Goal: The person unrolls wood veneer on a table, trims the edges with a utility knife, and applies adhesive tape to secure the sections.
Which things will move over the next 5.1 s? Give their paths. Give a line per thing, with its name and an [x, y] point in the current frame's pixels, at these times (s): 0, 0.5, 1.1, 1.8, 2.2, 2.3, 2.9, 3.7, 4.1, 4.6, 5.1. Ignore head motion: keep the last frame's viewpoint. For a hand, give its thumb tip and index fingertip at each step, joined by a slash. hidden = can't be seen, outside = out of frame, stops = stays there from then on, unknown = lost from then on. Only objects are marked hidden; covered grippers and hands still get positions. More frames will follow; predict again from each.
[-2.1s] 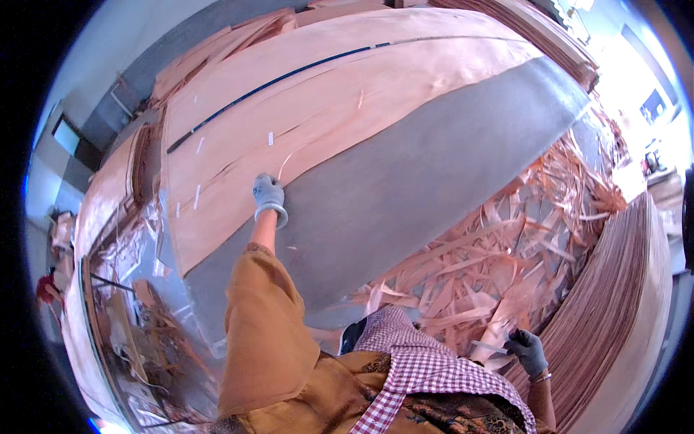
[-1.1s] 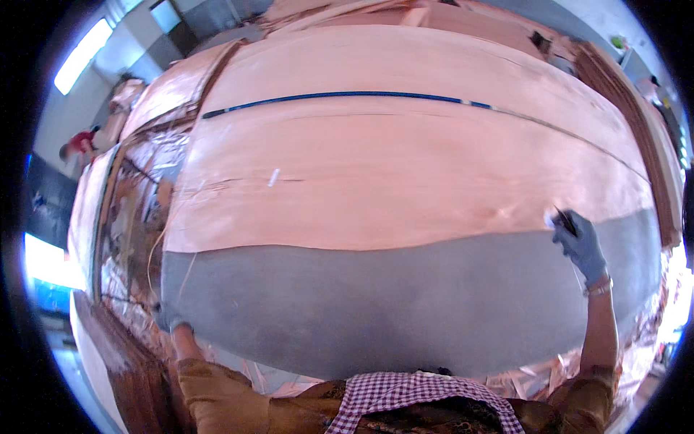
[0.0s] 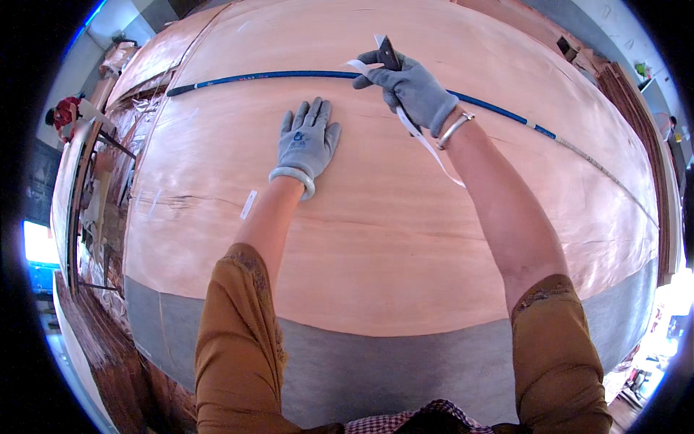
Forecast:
black utility knife: [395, 74] [381, 105] [510, 134] [502, 131] [519, 164] [574, 236] [534, 289] [407, 202] [431, 243] [520, 347] [555, 404]
white adhesive tape strip: [418, 136] [398, 154] [478, 170] [465, 172] [497, 183] [547, 244] [517, 286] [432, 277] [415, 239] [496, 360] [547, 410]
left hand: [337, 126]/[326, 102] [361, 136]/[363, 112] [442, 129]/[452, 109] [475, 149]/[484, 130] [472, 152]/[484, 135] [476, 167]/[487, 149] [387, 286]/[382, 244] [386, 258]/[389, 226] [385, 253]/[397, 225] [446, 337]/[451, 324] [543, 402]/[538, 399]
right hand: [370, 78]/[369, 79] [385, 128]/[393, 130] [496, 142]/[494, 146] [487, 152]/[488, 153] [515, 195]/[512, 196] [556, 253]/[549, 255] [525, 294]/[519, 280] [401, 226]/[404, 220] [427, 258]/[424, 263] [501, 368]/[489, 365] [546, 417]/[549, 403]

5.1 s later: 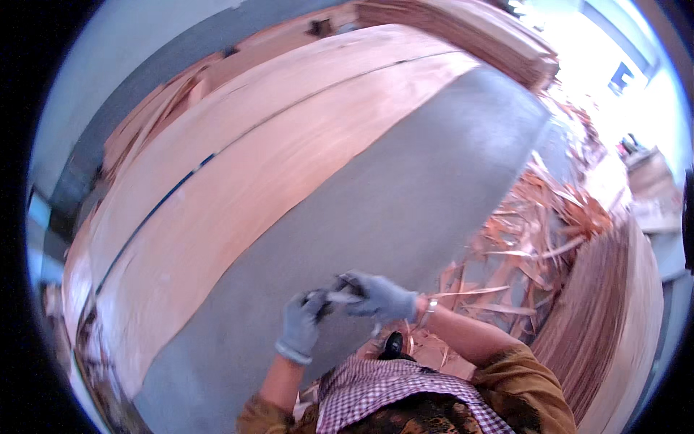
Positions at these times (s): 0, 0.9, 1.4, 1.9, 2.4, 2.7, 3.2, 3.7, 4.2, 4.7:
black utility knife: [349, 285] [313, 160] [304, 164] [396, 168] [524, 173] [500, 135] [426, 76] [409, 89] [412, 82] [399, 99]
white adhesive tape strip: [343, 297] [286, 160] [300, 162] [395, 148] [532, 161] [505, 121] [428, 68] [411, 84] [415, 75] [417, 91]
left hand: [323, 293]/[330, 295] [268, 212]/[257, 197] [293, 187]/[291, 172] [288, 190]/[287, 173] [380, 167]/[367, 157] [390, 140]/[379, 131] [395, 122]/[386, 112] [404, 112]/[392, 102] [406, 115]/[394, 104] [405, 111]/[398, 104]
right hand: [345, 304]/[343, 290] [302, 166]/[304, 172] [306, 173]/[312, 175] [395, 177]/[397, 180] [520, 178]/[519, 180] [499, 139]/[496, 142] [423, 80]/[419, 83] [410, 95]/[408, 97] [409, 86]/[407, 89] [408, 109]/[407, 109]

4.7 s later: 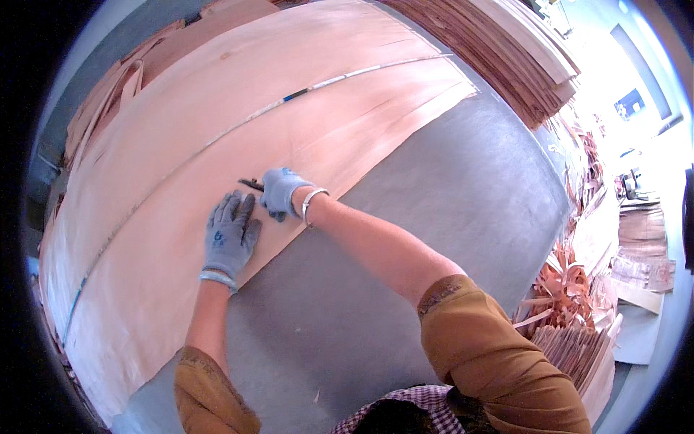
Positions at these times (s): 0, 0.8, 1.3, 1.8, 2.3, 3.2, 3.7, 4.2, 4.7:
black utility knife: [253, 184] [371, 92] [358, 88] [417, 201] [441, 267] outside outside outside [128, 430]
white adhesive tape strip: [260, 199] [366, 102] [359, 105] [377, 116] [377, 116] hidden hidden hidden hidden
left hand: [252, 224]/[246, 202] [250, 228]/[239, 199] [246, 229]/[235, 202] [247, 230]/[235, 205] [336, 414]/[326, 398] outside outside outside outside
right hand: [264, 211]/[269, 203] [363, 106]/[372, 112] [363, 98]/[364, 99] [408, 214]/[399, 210] [440, 280]/[440, 271] outside outside outside outside/[132, 429]

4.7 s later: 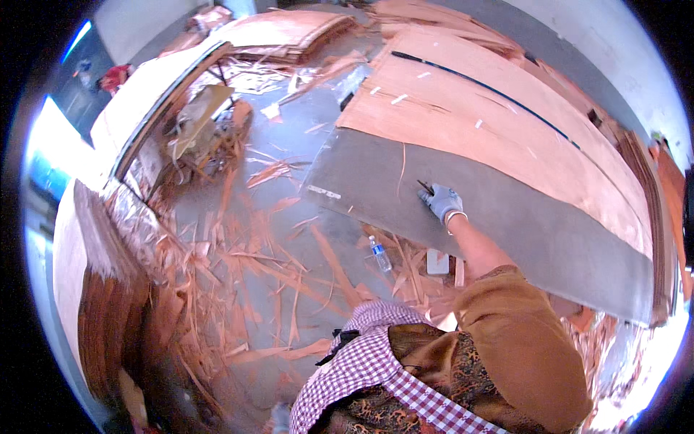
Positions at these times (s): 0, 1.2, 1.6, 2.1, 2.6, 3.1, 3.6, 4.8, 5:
black utility knife: [426, 189] [387, 155] [393, 165] [392, 184] [390, 78] [398, 87] [355, 87] [374, 79] [371, 77]
long blue and silver rod: [555, 129] [555, 129] [555, 129] [555, 129] [482, 52] [497, 61] [491, 75] [503, 70] [498, 69]
large wood veneer sheet: [526, 130] [526, 130] [526, 130] [526, 130] [526, 130] [526, 130] [479, 138] [510, 145] [504, 146]
left hand: [282, 385]/[285, 381] [206, 193]/[209, 195] [261, 118]/[266, 118] [347, 61]/[352, 61] [399, 72]/[403, 73] [404, 44]/[405, 47] [416, 35]/[418, 36] [420, 47]/[422, 49] [423, 41]/[425, 47]
right hand: [420, 193]/[432, 196] [379, 154]/[387, 167] [381, 161]/[390, 172] [379, 181]/[386, 188] [390, 74]/[394, 81] [396, 84]/[401, 89] [368, 83]/[377, 96] [381, 75]/[387, 86] [381, 74]/[388, 85]

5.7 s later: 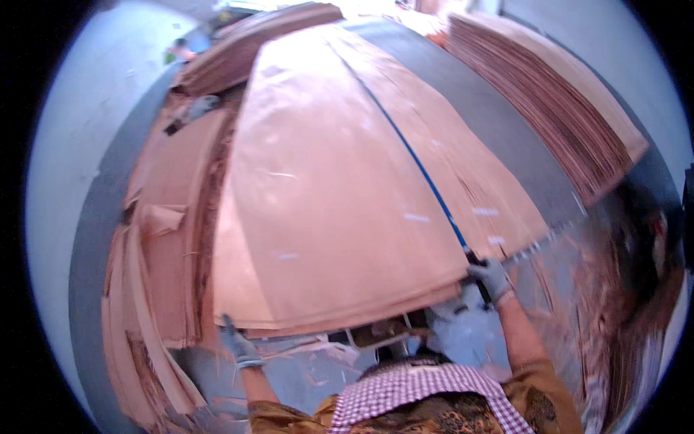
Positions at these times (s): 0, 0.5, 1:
black utility knife: [479, 277] [475, 267] [463, 251]
long blue and silver rod: [399, 133] [366, 116] [356, 112]
large wood veneer sheet: [358, 174] [333, 158] [329, 158]
left hand: [233, 318]/[230, 315] [248, 331]/[243, 333] [247, 317]/[245, 317]

